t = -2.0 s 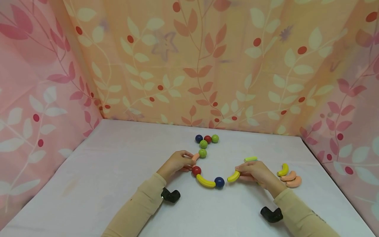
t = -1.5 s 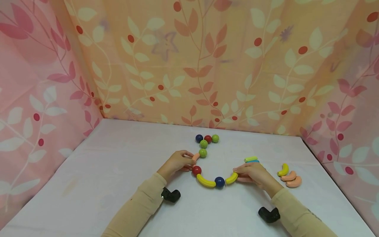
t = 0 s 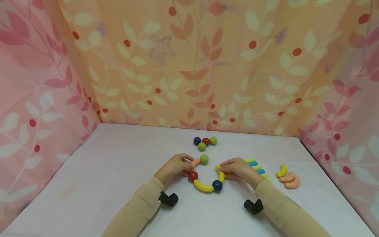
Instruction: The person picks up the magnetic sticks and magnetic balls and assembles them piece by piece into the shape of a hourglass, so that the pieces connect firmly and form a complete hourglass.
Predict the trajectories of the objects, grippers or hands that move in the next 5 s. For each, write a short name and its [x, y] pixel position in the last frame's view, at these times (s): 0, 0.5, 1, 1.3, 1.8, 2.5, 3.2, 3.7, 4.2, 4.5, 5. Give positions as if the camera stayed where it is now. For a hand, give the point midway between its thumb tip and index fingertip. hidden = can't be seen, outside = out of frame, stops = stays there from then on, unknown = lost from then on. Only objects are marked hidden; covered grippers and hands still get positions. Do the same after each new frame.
yellow curved magnetic stick: [221, 174] [220, 171] [218, 169] [218, 169] [217, 169] stops
lime straight magnetic stick: [250, 160] [250, 160] [250, 160] [250, 160] [250, 160] [250, 160] [250, 160] [250, 160] [247, 161] [245, 159] [241, 153]
right hand: [218, 168] [217, 166] [216, 165] [215, 164] [215, 165] [218, 170] [245, 153] [251, 157] [249, 159] [247, 159] [241, 155]

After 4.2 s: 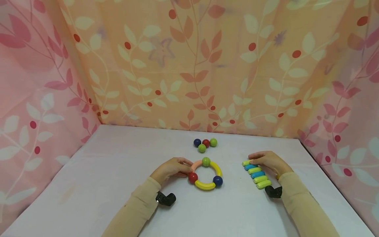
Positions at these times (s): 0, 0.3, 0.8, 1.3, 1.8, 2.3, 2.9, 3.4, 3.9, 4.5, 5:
yellow curved magnetic stick: [217, 168] [217, 168] [217, 168] [217, 168] [217, 168] [217, 168] [217, 168] [211, 163] stops
lime straight magnetic stick: [248, 163] [245, 161] [241, 155] [216, 154] [208, 155] [207, 157] [207, 158] [201, 157] [198, 158] stops
right hand: [249, 160] [247, 161] [241, 157] [216, 155] [208, 156] [207, 158] [216, 174] [217, 171] [217, 167] [234, 159] [252, 160]

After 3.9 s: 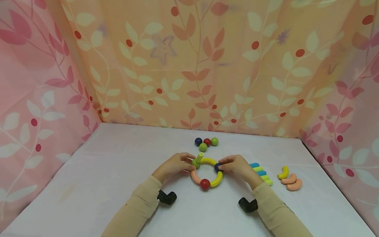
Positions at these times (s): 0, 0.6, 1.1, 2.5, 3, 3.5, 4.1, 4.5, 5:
blue straight magnetic stick: [254, 165] [254, 165] [254, 165] [251, 166] [251, 165] [247, 164] [228, 155] [221, 159] [219, 159]
right hand: [218, 166] [236, 159] [253, 160] [254, 164] [253, 165] [250, 165] [228, 158] [221, 160] [219, 161]

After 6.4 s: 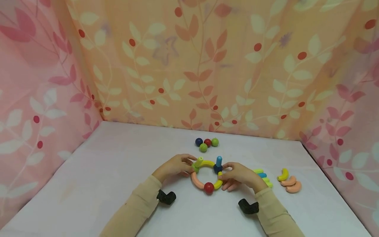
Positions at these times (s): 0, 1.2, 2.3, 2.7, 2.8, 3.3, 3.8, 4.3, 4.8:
yellow curved magnetic stick: [208, 163] [216, 164] stops
blue straight magnetic stick: [219, 161] [208, 152] [205, 153] stops
right hand: [219, 174] [220, 170] [225, 162] [227, 160] [227, 160] [244, 159] [259, 163] [261, 168] [257, 169]

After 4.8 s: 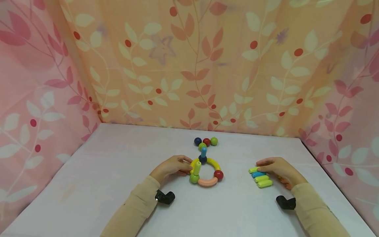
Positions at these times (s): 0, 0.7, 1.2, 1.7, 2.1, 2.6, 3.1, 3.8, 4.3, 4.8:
lime straight magnetic stick: [255, 170] [244, 164] [224, 161] [221, 165] [219, 165] [219, 168] [218, 168] [215, 166] stops
left hand: [192, 166] [192, 166] [192, 167] [192, 166] [192, 166] [191, 161] [199, 166] [201, 160] [204, 160] [204, 164]
right hand: [257, 167] [246, 167] [224, 163] [220, 167] [219, 168] [219, 173] [217, 171] [211, 161] [208, 159] [208, 162]

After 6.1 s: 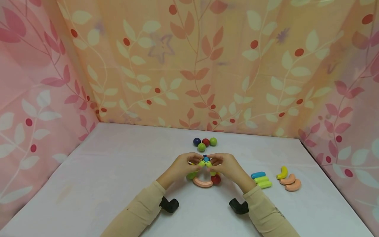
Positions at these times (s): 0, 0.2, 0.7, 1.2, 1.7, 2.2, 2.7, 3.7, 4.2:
green magnetic ball: [201, 147] [201, 147] [201, 147] [201, 147] [202, 147] [202, 149] [199, 150] [204, 154] [207, 157]
left hand: [203, 164] [203, 164] [193, 166] [197, 147] [201, 146] [201, 148] [199, 150] [204, 154] [207, 158]
right hand: [207, 164] [207, 164] [215, 171] stops

